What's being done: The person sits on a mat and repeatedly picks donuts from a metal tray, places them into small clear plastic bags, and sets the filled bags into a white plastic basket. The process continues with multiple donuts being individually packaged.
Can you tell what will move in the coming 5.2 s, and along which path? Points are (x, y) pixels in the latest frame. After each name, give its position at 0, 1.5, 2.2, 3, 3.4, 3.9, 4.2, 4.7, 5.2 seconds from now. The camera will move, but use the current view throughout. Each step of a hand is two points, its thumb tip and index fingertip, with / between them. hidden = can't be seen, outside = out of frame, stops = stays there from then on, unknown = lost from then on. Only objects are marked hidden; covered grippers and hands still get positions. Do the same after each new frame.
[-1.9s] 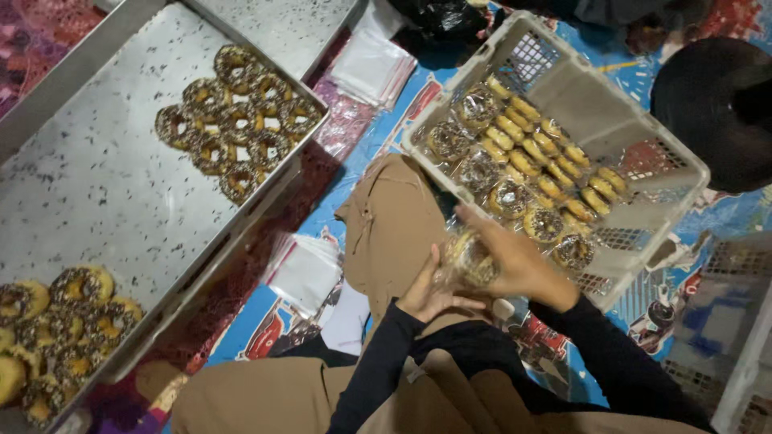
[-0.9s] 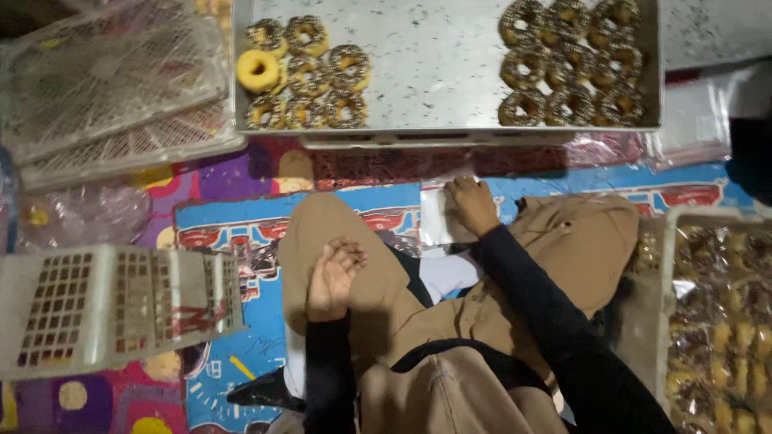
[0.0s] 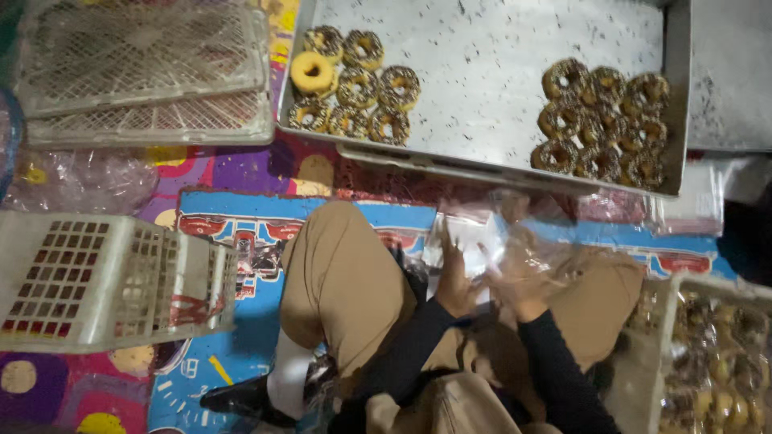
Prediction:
chocolate sprinkle donut: (398, 88) (503, 269) (522, 296) (385, 274) (401, 206) stops
small clear plastic bag: (521, 253) (492, 258) (523, 305) (385, 278) (401, 208) stops
small clear plastic bag: hidden hidden hidden hidden hidden (420, 241) (405, 247) (413, 259) (473, 274)
left hand: (488, 261)/(479, 239) (452, 235)/(445, 207) (516, 321)/(523, 314) (367, 286)/(359, 289) (345, 168)/(327, 158) (323, 170)/(318, 166) (372, 244)/(369, 230) (332, 288)/(320, 262) (463, 251)/(479, 249)
right hand: (485, 257)/(491, 232) (488, 287)/(484, 228) (552, 295)/(543, 291) (409, 280)/(410, 280) (402, 213)/(417, 188) (426, 246)/(429, 226) (427, 246)/(424, 218) (431, 262)/(440, 227) (490, 285)/(490, 277)

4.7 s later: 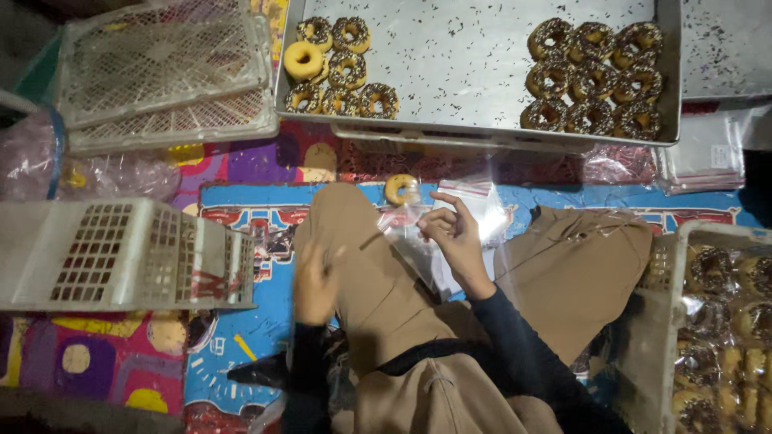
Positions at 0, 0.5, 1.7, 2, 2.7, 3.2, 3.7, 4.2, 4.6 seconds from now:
chocolate sprinkle donut: (379, 101) (379, 101) (379, 101) (379, 101) (379, 101) (406, 96) (429, 192) (453, 203) (492, 269)
small clear plastic bag: (408, 227) (461, 236) (476, 239) (475, 246) (394, 197) (343, 188) (409, 181) (456, 204) (488, 259)
left hand: (337, 260)/(326, 237) (453, 217)/(470, 216) (455, 217)/(477, 218) (461, 215)/(481, 216) (363, 166)/(383, 162) (309, 183)/(327, 166) (366, 167)/(380, 135) (432, 202)/(417, 168) (472, 233)/(467, 220)
right hand: (424, 228)/(432, 197) (476, 244)/(472, 232) (490, 246)/(493, 237) (470, 265)/(484, 226) (406, 209)/(393, 178) (410, 117)/(396, 52) (422, 221)/(465, 138) (461, 214)/(498, 163) (510, 229)/(513, 177)

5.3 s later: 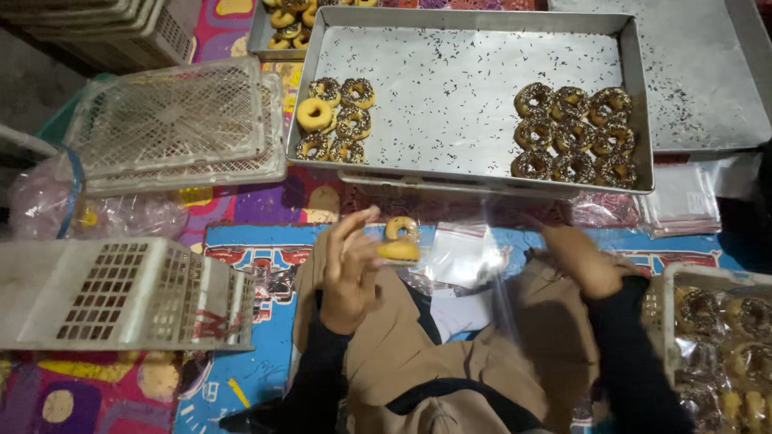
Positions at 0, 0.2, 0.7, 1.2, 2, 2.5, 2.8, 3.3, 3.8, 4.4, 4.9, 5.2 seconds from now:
chocolate sprinkle donut: (402, 229) (402, 229) (402, 229) (404, 230) outside hidden hidden hidden hidden hidden hidden hidden
chocolate sprinkle donut: (397, 251) (398, 276) (367, 286) (487, 264) outside hidden hidden hidden hidden hidden hidden hidden
chocolate sprinkle donut: (352, 123) (352, 123) (352, 123) (352, 123) (352, 123) (352, 123) (352, 123) (352, 123) (352, 123) (352, 123) (352, 123) (383, 115)
small clear plastic bag: (402, 229) (402, 229) (402, 229) (404, 230) outside hidden hidden hidden hidden hidden hidden hidden
small clear plastic bag: (397, 251) (397, 266) (366, 288) (488, 263) outside hidden hidden hidden hidden hidden hidden hidden
small clear plastic bag: hidden hidden hidden hidden hidden hidden (461, 255) (464, 249) (481, 251) (546, 216) (330, 229) (341, 220)
left hand: (384, 252)/(378, 249) (372, 220)/(370, 222) (347, 293)/(343, 299) (406, 237)/(408, 210) (614, 341)/(626, 330) (351, 252)/(365, 248) (370, 275)/(382, 272) (452, 262)/(438, 248) (472, 250)/(476, 249) (469, 246)/(456, 228) (308, 225)/(317, 221) (308, 220)/(327, 208)
right hand: (506, 230)/(510, 185) (433, 271)/(418, 240) (403, 303)/(407, 276) (489, 264)/(498, 247) (760, 408)/outside (761, 414)/outside (472, 262)/(474, 248) (462, 258)/(465, 250) (480, 274)/(476, 269) (533, 225)/(535, 190) (372, 148)/(372, 113) (388, 127)/(403, 84)

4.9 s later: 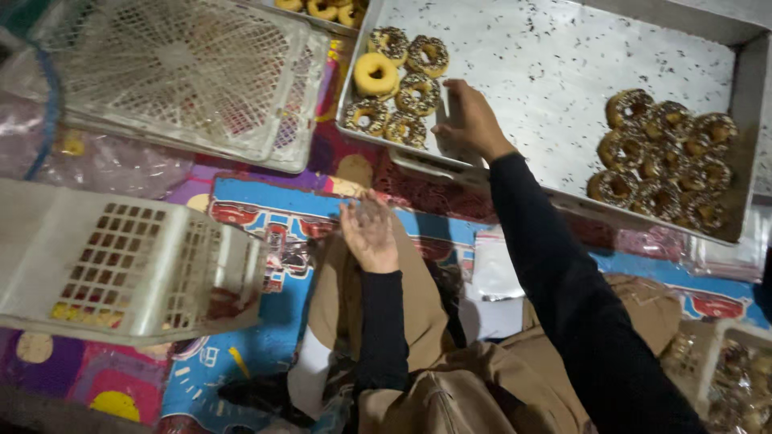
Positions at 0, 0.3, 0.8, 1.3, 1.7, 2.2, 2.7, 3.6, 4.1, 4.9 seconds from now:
chocolate sprinkle donut: (417, 94) (478, 106) (494, 264) (554, 366) (659, 378) (535, 376) (415, 266) (442, 238) stops
small clear plastic bag: (368, 219) (384, 213) (496, 260) (558, 355) (643, 387) (540, 378) (415, 270) (442, 238) stops
small clear plastic bag: hidden hidden hidden hidden hidden hidden hidden (503, 252) (537, 290) (345, 215)
left hand: (341, 209)/(351, 205) (343, 204)/(367, 193) (457, 252)/(459, 200) (555, 292)/(555, 296) (598, 388)/(624, 387) (530, 332)/(520, 320) (397, 273)/(387, 278) (472, 268)/(473, 255) (529, 287)/(533, 273) (309, 208)/(323, 197)
right hand: (436, 132)/(447, 88) (474, 119)/(512, 69) (501, 281)/(559, 236) (579, 345)/(596, 287) (614, 380)/(634, 367) (588, 306)/(591, 267) (439, 267)/(436, 274) (497, 270)/(499, 248) (541, 311)/(529, 289) (389, 128)/(418, 72)

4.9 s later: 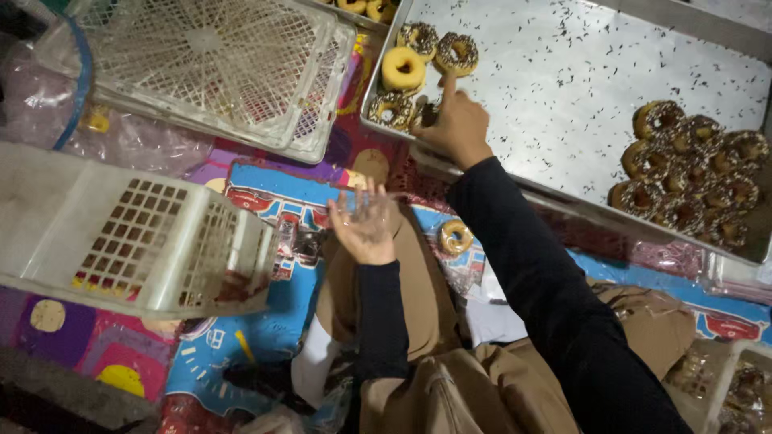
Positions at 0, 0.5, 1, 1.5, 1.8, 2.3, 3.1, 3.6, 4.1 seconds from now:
chocolate sprinkle donut: (427, 118) (482, 243) (561, 354) (582, 352) (552, 370) (425, 289) (464, 240) stops
chocolate sprinkle donut: (456, 53) (456, 53) (456, 53) (456, 53) (456, 53) (456, 53) (456, 53) (456, 53) (478, 89)
small clear plastic bag: (365, 215) (480, 241) (557, 337) (580, 362) (546, 358) (424, 293) (464, 240) stops
small clear plastic bag: hidden hidden hidden hidden hidden hidden (520, 296) (430, 226) (370, 208)
left hand: (331, 205)/(344, 196) (431, 231)/(457, 197) (552, 282)/(574, 288) (610, 389)/(625, 385) (552, 336)/(551, 329) (408, 294)/(398, 296) (519, 287)/(524, 278) (392, 195)/(404, 193) (335, 204)/(349, 190)
right hand: (414, 130)/(446, 77) (473, 271)/(541, 214) (580, 354)/(596, 295) (594, 365)/(609, 362) (596, 307)/(627, 261) (452, 297)/(450, 303) (525, 317)/(516, 300) (455, 242)/(439, 222) (469, 97)/(525, 32)

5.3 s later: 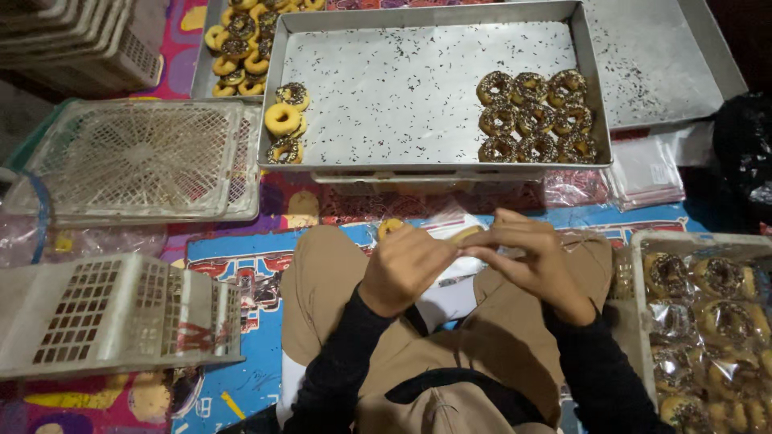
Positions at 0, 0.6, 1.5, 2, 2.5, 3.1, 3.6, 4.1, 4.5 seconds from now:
chocolate sprinkle donut: (391, 228) (391, 228) (393, 239) (395, 245) (522, 288) (712, 362) hidden hidden hidden
chocolate sprinkle donut: (466, 236) (378, 269) (398, 239) (396, 233) (555, 277) (731, 418) hidden hidden hidden
small clear plastic bag: (391, 228) (391, 228) (393, 239) (395, 245) (522, 288) (712, 362) hidden hidden hidden
small clear plastic bag: (461, 241) (379, 265) (397, 242) (396, 236) (551, 278) (730, 418) hidden hidden hidden
small clear plastic bag: hidden hidden hidden hidden hidden hidden (466, 240) (445, 241) (481, 249)
left hand: (454, 255)/(451, 247) (370, 250)/(370, 236) (385, 246)/(371, 240) (396, 235)/(375, 217) (539, 330)/(568, 320) (461, 269)/(469, 251) (367, 275)/(364, 263) (422, 273)/(419, 254) (477, 252)/(480, 247)
right hand: (471, 249)/(464, 235) (502, 247)/(495, 215) (402, 240)/(417, 236) (395, 242)/(417, 230) (559, 290)/(542, 270) (736, 408)/outside (492, 247)/(490, 235) (451, 259)/(442, 234) (478, 266)/(476, 262)

